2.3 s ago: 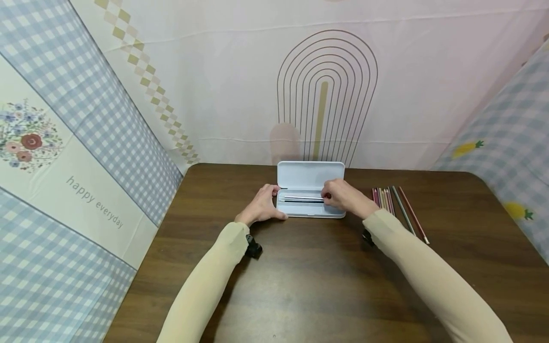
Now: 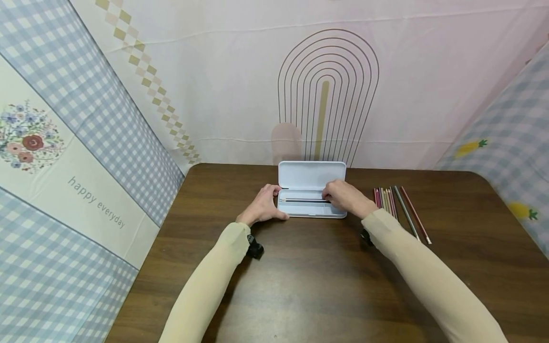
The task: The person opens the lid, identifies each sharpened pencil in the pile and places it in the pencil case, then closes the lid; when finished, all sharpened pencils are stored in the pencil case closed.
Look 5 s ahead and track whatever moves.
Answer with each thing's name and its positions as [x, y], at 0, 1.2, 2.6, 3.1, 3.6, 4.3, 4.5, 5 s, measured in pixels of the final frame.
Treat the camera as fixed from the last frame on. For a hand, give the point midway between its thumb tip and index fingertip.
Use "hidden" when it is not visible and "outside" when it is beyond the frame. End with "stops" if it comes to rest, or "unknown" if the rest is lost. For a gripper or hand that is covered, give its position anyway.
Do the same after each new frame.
right hand: [327, 199] [344, 197] [394, 222] [398, 226] stops

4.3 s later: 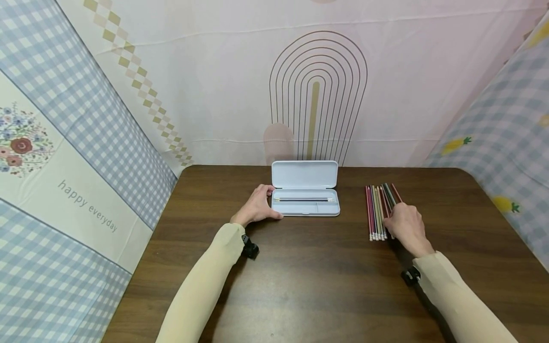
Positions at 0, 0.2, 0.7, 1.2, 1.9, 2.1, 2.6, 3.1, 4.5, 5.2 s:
pinkish-red pencil: [389, 211] [389, 210] [389, 209] [387, 204] [361, 194] [355, 195] [329, 192] [312, 192] [304, 196] [304, 197]
right hand: [391, 223] [390, 223] [390, 223] [387, 220] [369, 210] [364, 207] [344, 202] [331, 198] [316, 196] [316, 196]

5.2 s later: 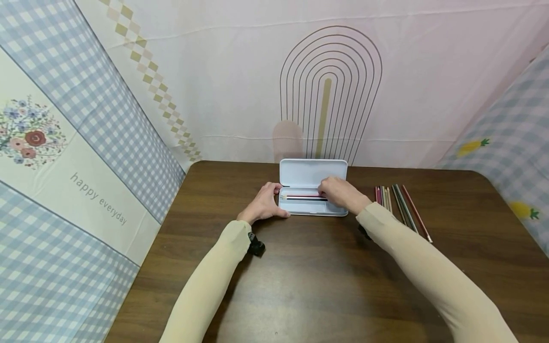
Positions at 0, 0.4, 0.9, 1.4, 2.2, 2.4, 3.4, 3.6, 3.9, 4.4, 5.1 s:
yellow pencil: [391, 213] [391, 213] [391, 213] [391, 213] [391, 213] [391, 213] [393, 214] [394, 213] [394, 214] [398, 211] [390, 197]
right hand: [324, 195] [322, 195] [334, 194] [357, 199] [393, 217] [395, 224] [399, 231] [400, 230] [400, 228] [400, 229] [396, 216]

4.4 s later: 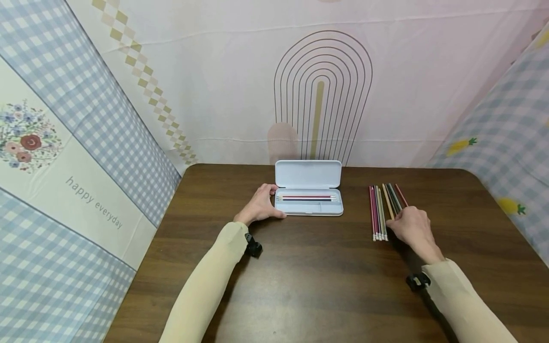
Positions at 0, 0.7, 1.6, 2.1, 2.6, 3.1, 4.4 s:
yellow pencil: [391, 210] [382, 195] [330, 186] [316, 191] [309, 192] stops
right hand: [394, 227] [389, 214] [353, 200] [339, 200] [331, 197] [326, 194] [328, 193]

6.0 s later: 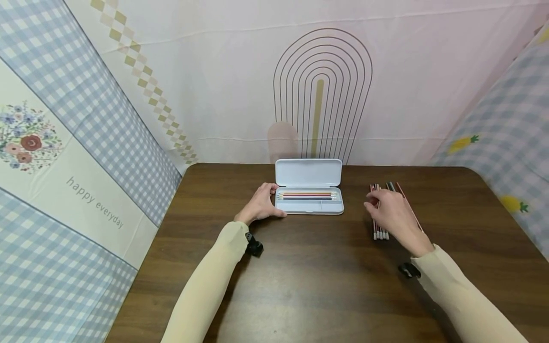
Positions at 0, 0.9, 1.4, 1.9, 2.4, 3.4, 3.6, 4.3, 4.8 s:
pale green pencil: hidden [383, 211] [384, 210] [386, 211] [389, 210] [368, 197] [360, 196] [325, 192] [312, 194]
right hand: [368, 201] [386, 220] [388, 223] [391, 227] [392, 227] [375, 216] [369, 213] [346, 203] [331, 198]

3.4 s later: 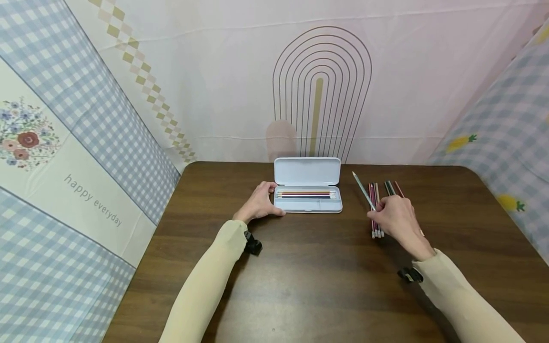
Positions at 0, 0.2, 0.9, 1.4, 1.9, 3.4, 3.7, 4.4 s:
pale green pencil: [366, 196] [358, 194] [324, 191] [311, 192] [304, 195] stops
right hand: [374, 215] [368, 212] [344, 202] [330, 197] [325, 195] [331, 188] [345, 190] [375, 212]

